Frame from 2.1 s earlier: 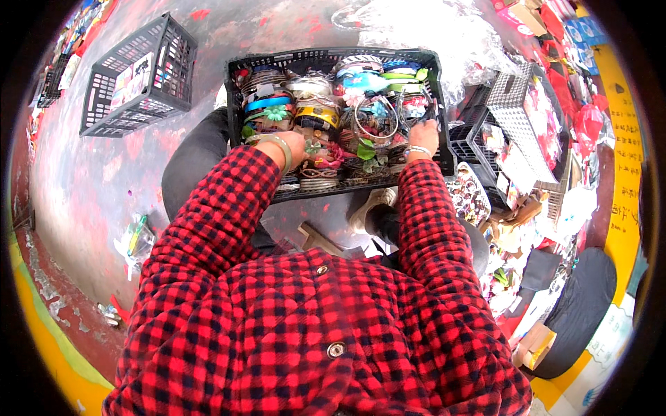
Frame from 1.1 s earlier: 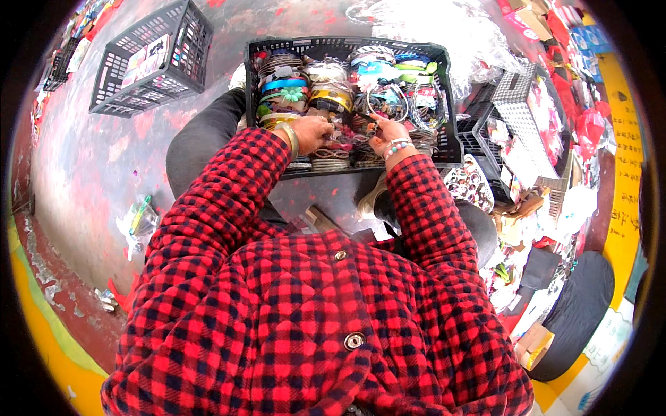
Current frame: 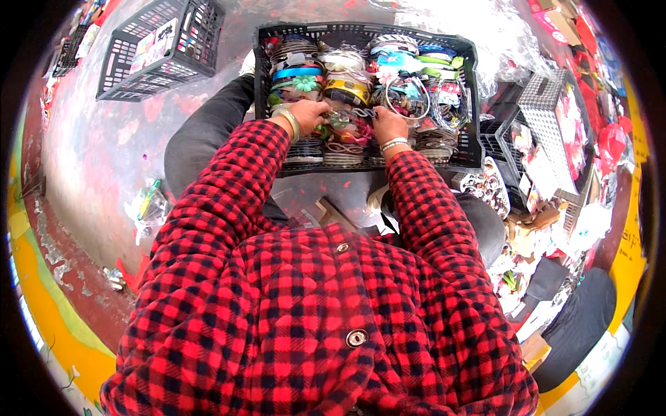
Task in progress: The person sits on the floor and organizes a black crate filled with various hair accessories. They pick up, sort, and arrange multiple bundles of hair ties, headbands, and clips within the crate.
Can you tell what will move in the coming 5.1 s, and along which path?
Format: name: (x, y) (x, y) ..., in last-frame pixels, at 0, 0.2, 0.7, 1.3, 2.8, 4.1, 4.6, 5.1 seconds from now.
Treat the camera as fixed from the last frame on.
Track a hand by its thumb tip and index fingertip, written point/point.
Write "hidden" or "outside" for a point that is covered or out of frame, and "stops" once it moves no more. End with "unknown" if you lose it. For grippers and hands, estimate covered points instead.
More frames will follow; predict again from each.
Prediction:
left hand: (324, 120)/(323, 112) (320, 121)/(320, 115) (321, 122)/(320, 115) (319, 119)/(319, 113) (318, 110)/(317, 102) (329, 147)/(327, 138) (324, 145)/(323, 139) (320, 147)/(326, 141)
right hand: (377, 116)/(376, 111) (375, 113)/(373, 112) (376, 115)/(375, 114) (374, 111)/(371, 108) (369, 114)/(374, 109) (380, 125)/(378, 121) (378, 139)/(378, 135) (375, 136)/(374, 134)

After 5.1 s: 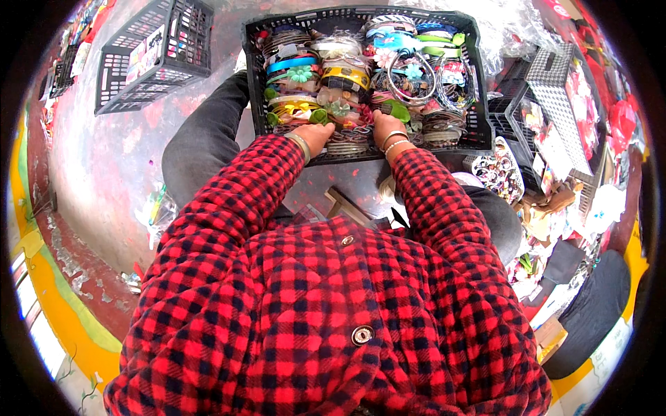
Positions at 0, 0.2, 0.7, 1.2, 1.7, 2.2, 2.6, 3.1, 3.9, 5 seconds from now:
silver-white beaded headband: (411, 76) (411, 76) (411, 76) (411, 76) (411, 76) (411, 76) (411, 76) (411, 76) (414, 78) (376, 112)
left hand: (323, 137)/(328, 130) (323, 135)/(328, 129) (326, 131)/(330, 129) (337, 129)/(328, 123) (348, 127)/(332, 130) (342, 129)/(326, 130) (339, 132)/(331, 133) (345, 136)/(336, 133) (338, 106)/(338, 108) (350, 97)/(357, 86)
right hand: (379, 121)/(378, 119) (378, 120)/(377, 118) (378, 122)/(378, 118) (351, 123)/(373, 122) (360, 124)/(360, 122) (360, 125)/(358, 121) (359, 127)/(357, 124) (354, 128)/(366, 130) (410, 83)/(410, 81) (391, 95)/(390, 87)

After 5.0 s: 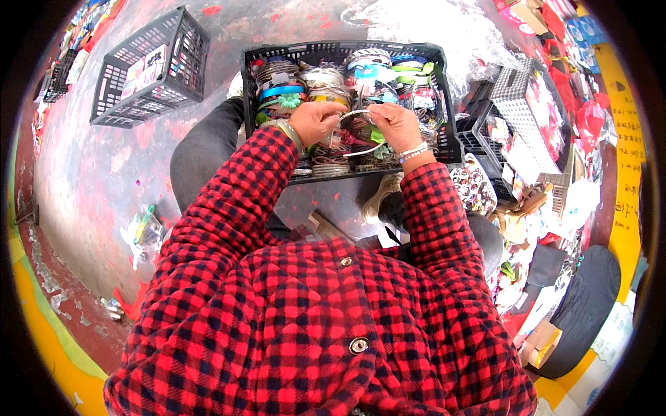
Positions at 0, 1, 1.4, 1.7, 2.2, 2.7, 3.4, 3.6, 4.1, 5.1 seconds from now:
silver-white beaded headband: (359, 131) (347, 139) (336, 151) (332, 157) (331, 165) (337, 167) (335, 166) (336, 166) (333, 167) hidden
bunch of thin gray headbands: (379, 98) (379, 98) (379, 98) (379, 98) (379, 98) (379, 98) (379, 98) (379, 98) (379, 98) (357, 110)
left hand: (336, 119)/(342, 110) (321, 139)/(321, 144) (307, 156)/(306, 155) (301, 163)/(301, 162) (303, 165)/(302, 165) (310, 170)/(311, 167) (314, 167)/(314, 168) (314, 168)/(314, 169) (313, 167)/(313, 166) (333, 124)/(344, 99)
right hand: (372, 116)/(371, 110) (370, 140)/(374, 148) (362, 152)/(367, 152) (355, 158)/(359, 158) (355, 167)/(356, 167) (361, 167)/(361, 165) (350, 165)/(354, 167) (357, 164)/(359, 163) (349, 170)/(351, 168) (371, 122)/(368, 112)

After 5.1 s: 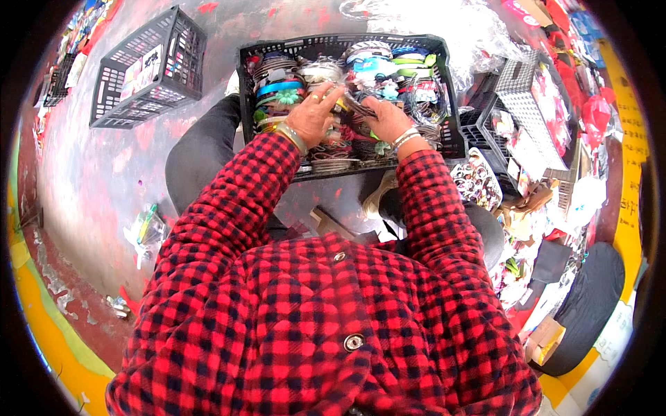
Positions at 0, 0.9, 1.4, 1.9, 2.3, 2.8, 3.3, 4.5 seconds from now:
bunch of thin gray headbands: (355, 105) (349, 136) (337, 148) (338, 153) (339, 147) (342, 150) (339, 151) (334, 157)
left hand: (331, 119)/(341, 94) (323, 150)/(327, 143) (307, 154)/(314, 149) (309, 171)/(316, 165) (313, 153)/(315, 148) (314, 155)/(319, 151) (310, 155)/(314, 152) (315, 163)/(310, 158)
right hand: (370, 116)/(367, 107) (373, 139)/(374, 135) (367, 154)/(365, 154) (364, 156)/(361, 155) (370, 149)/(369, 147) (370, 151)/(368, 148) (368, 149)/(366, 148) (348, 157)/(360, 155)

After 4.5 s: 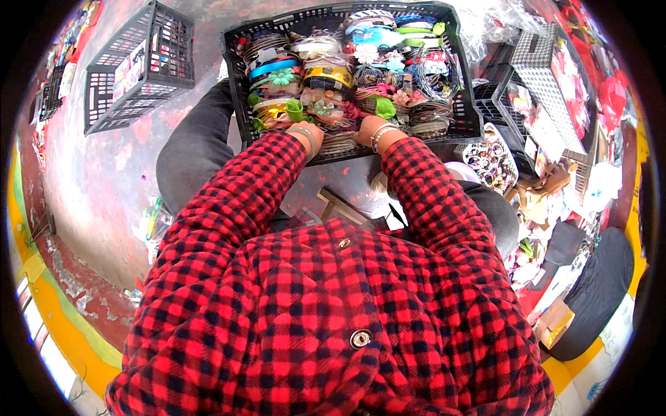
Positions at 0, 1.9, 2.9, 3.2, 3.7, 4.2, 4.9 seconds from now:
bunch of wavy silver headbands: (434, 74) (432, 68) (347, 83) (341, 88) (343, 96) (335, 109) (334, 101)
left hand: (318, 145)/(312, 139) (329, 129)/(316, 131) (324, 96)/(329, 70) (327, 94)/(332, 76) (316, 109)/(316, 100) (308, 119)/(306, 113) (307, 114)/(304, 111)
right hand: (353, 137)/(366, 134) (428, 93)/(436, 91) (382, 81)/(363, 66) (365, 92)/(351, 71) (375, 109)/(371, 98) (364, 111)/(364, 104) (362, 106)/(361, 96)

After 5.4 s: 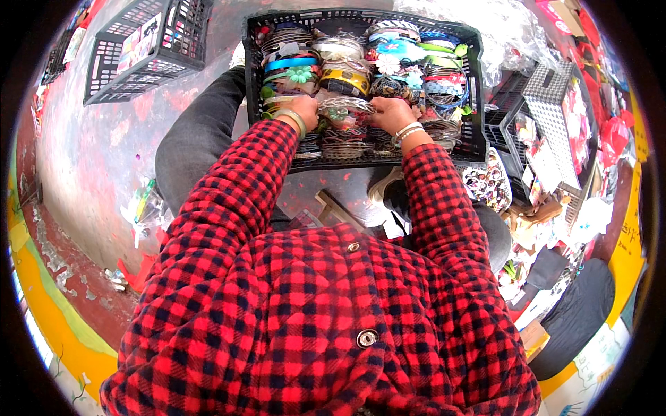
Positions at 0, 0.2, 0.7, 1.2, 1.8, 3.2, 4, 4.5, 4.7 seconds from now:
bunch of wavy silver headbands: (344, 107) (349, 113) (347, 118) (347, 120) (350, 90) (346, 97) (349, 104) stops
left hand: (315, 116)/(311, 111) (317, 119)/(314, 116) (319, 121)/(313, 118) (320, 122)/(316, 120) (320, 91)/(315, 88) (312, 94)/(311, 94) (334, 100)/(324, 92) stops
right hand: (371, 117)/(370, 106) (374, 120)/(374, 110) (376, 120)/(375, 117) (379, 118)/(374, 115) (383, 101)/(386, 97) (376, 100)/(374, 99) (371, 109)/(370, 110) (339, 122)/(361, 103) (336, 123)/(363, 102)

